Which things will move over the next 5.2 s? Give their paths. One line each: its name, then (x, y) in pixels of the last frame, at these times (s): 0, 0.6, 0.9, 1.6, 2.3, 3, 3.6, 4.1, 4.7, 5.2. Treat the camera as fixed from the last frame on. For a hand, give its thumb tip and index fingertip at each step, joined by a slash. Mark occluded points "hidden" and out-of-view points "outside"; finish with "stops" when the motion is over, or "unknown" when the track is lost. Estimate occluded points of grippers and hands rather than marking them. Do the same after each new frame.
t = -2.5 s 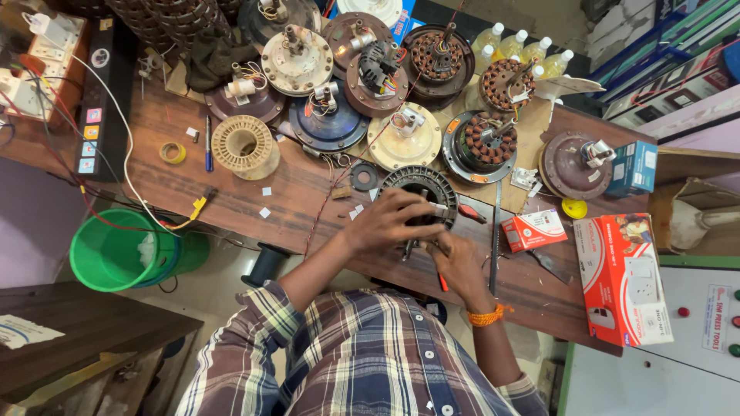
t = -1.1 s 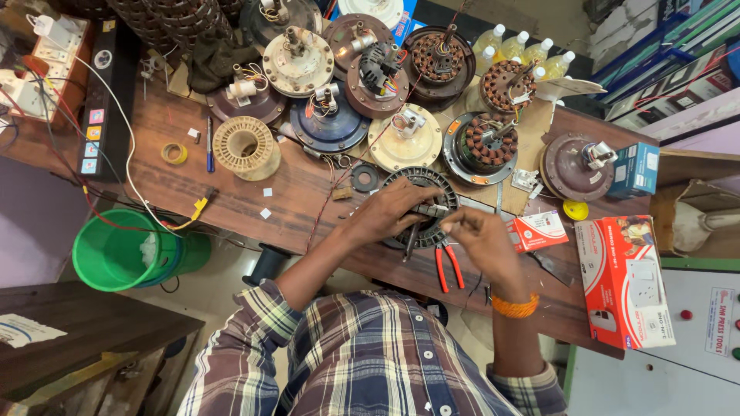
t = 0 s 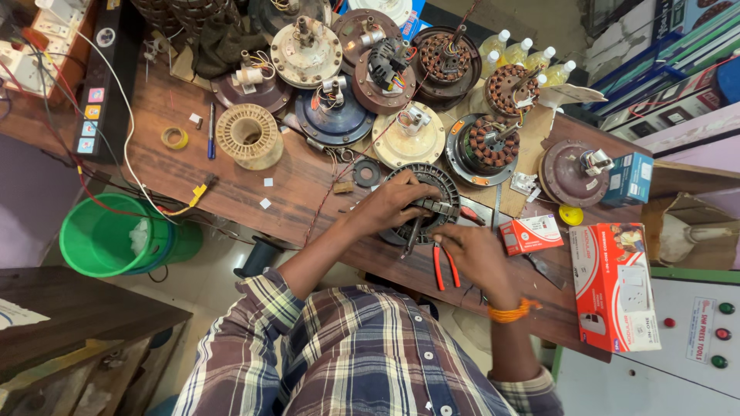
left hand: (424, 217)/(438, 193) (422, 229)/(413, 227) (418, 224)/(410, 222) (420, 224)/(443, 192) (421, 226)/(415, 221) (420, 214)/(414, 216) (421, 219)/(448, 190) (417, 216)/(433, 203) (412, 215)/(434, 216) (415, 217)/(411, 213)
right hand: (440, 241)/(435, 232) (448, 232)/(446, 225) (432, 194)/(432, 189) (449, 224)/(449, 222) (442, 233)/(445, 227) (435, 187)/(434, 189) (461, 206)/(460, 206) (437, 233)/(434, 226) (420, 238)/(419, 229) (445, 200)/(450, 199)

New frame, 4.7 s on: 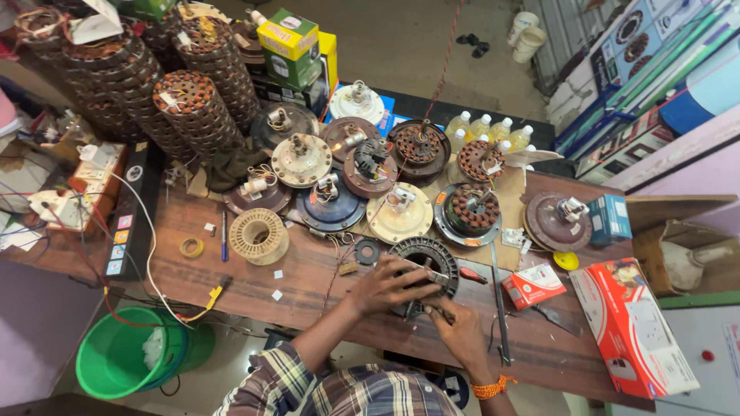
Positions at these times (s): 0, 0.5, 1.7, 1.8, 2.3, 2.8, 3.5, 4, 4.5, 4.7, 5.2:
left hand: (417, 290)/(437, 288) (420, 291)/(416, 288) (423, 285)/(440, 253) (424, 285)/(436, 261) (417, 298)/(427, 291) (419, 286)/(412, 288) (421, 289)/(414, 288) (431, 288)/(438, 272) (426, 286)/(449, 262) (429, 285)/(452, 269) (426, 297)/(423, 293)
right hand: (429, 310)/(427, 302) (445, 271)/(449, 269) (452, 288)/(453, 288) (446, 296)/(448, 296) (431, 310)/(431, 304) (433, 261)/(435, 260) (434, 256)/(435, 256) (465, 262)/(464, 263) (445, 297)/(445, 295) (435, 303)/(436, 299) (447, 306)/(447, 300)

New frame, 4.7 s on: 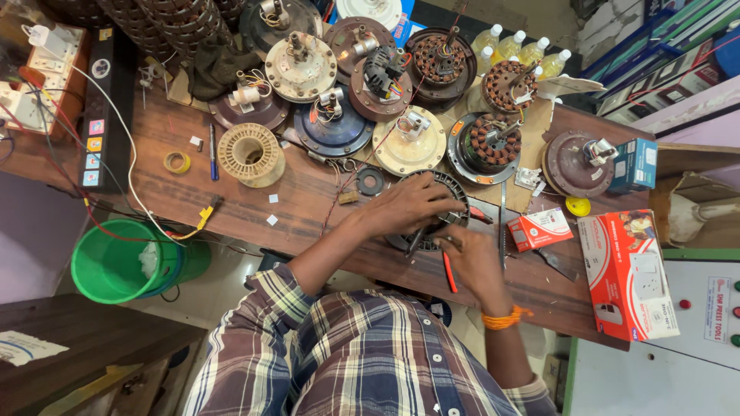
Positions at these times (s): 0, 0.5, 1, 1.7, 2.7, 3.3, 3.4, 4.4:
left hand: (435, 222)/(463, 207) (430, 234)/(428, 229) (425, 223)/(417, 222) (432, 223)/(463, 196) (432, 221)/(451, 199) (423, 236)/(424, 231) (425, 232)/(417, 227) (427, 215)/(419, 211)
right hand: (438, 241)/(440, 236) (453, 245)/(454, 238) (448, 194)/(451, 194) (464, 224)/(461, 220) (446, 237)/(438, 229) (442, 249)/(442, 242) (451, 232)/(454, 227) (471, 192)/(471, 191)

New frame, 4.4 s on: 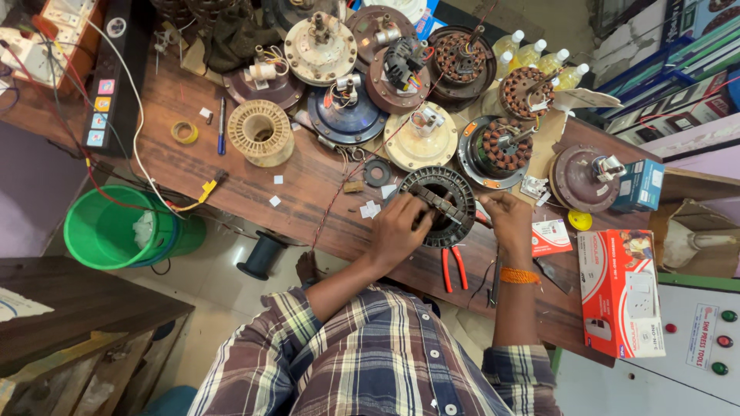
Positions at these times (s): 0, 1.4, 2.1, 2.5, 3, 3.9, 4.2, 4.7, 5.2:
left hand: (432, 212)/(424, 206) (426, 235)/(432, 230) (434, 217)/(421, 215) (436, 225)/(459, 203) (433, 225)/(450, 208) (427, 230)/(420, 225) (427, 225)/(416, 222) (433, 226)/(448, 208) (436, 223)/(454, 204)
right hand: (478, 194)/(478, 193) (440, 253)/(441, 247) (461, 200)/(463, 201) (486, 209)/(483, 211) (446, 236)/(446, 234) (448, 234)/(451, 228) (452, 194)/(457, 192) (482, 211)/(481, 212) (442, 241)/(445, 239)

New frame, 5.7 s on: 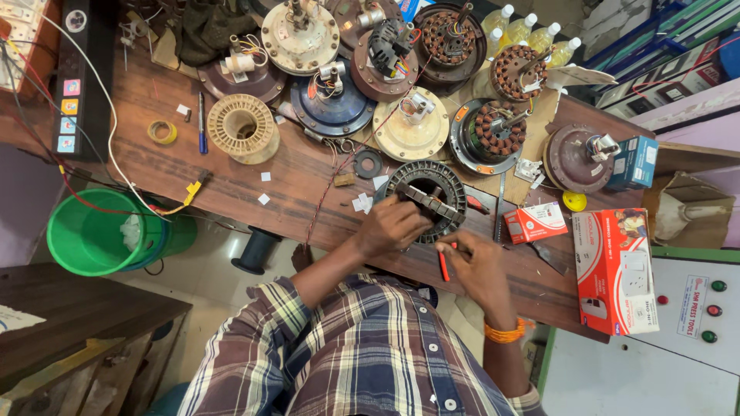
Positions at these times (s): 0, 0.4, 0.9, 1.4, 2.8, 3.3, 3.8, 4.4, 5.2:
left hand: (429, 228)/(423, 223) (423, 216)/(415, 218) (426, 210)/(416, 213) (425, 215)/(454, 188) (423, 212)/(414, 211) (426, 222)/(451, 197) (427, 217)/(448, 198) (426, 217)/(445, 194) (417, 230)/(438, 228)
right hand: (440, 245)/(445, 240) (439, 192)/(444, 189) (455, 194)/(458, 196) (457, 215)/(456, 213) (448, 191)/(452, 191) (472, 213)/(471, 213) (451, 225)/(451, 219) (458, 221)/(454, 213) (435, 239)/(435, 230)

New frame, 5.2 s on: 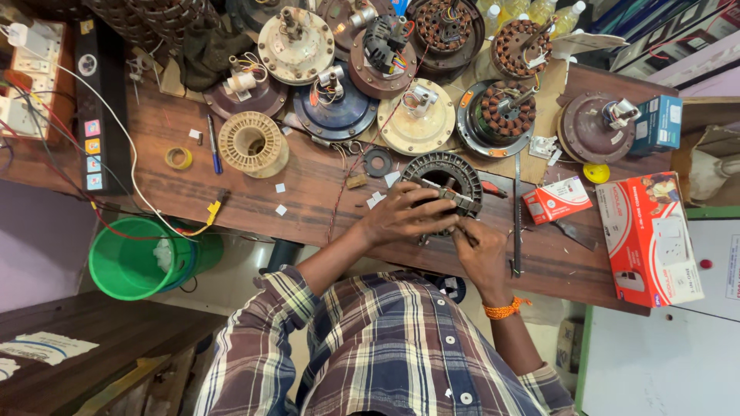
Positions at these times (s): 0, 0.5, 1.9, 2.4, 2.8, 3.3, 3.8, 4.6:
metal fan stator with shaft: (446, 195) (444, 192) (449, 199) (444, 195) (431, 191) (442, 190) (446, 198) (440, 193)
left hand: (435, 222)/(455, 218) (438, 227)/(445, 219) (443, 211)/(467, 188) (432, 222)/(446, 215) (431, 211)/(425, 210) (440, 208)/(436, 204) (441, 211)/(461, 185) (442, 218)/(436, 214)
right hand: (454, 228)/(453, 220) (456, 237)/(456, 230) (462, 215)/(465, 214) (443, 237)/(448, 232) (448, 193)/(454, 188) (470, 184)/(472, 185) (459, 208)/(461, 207) (461, 217)/(465, 212)

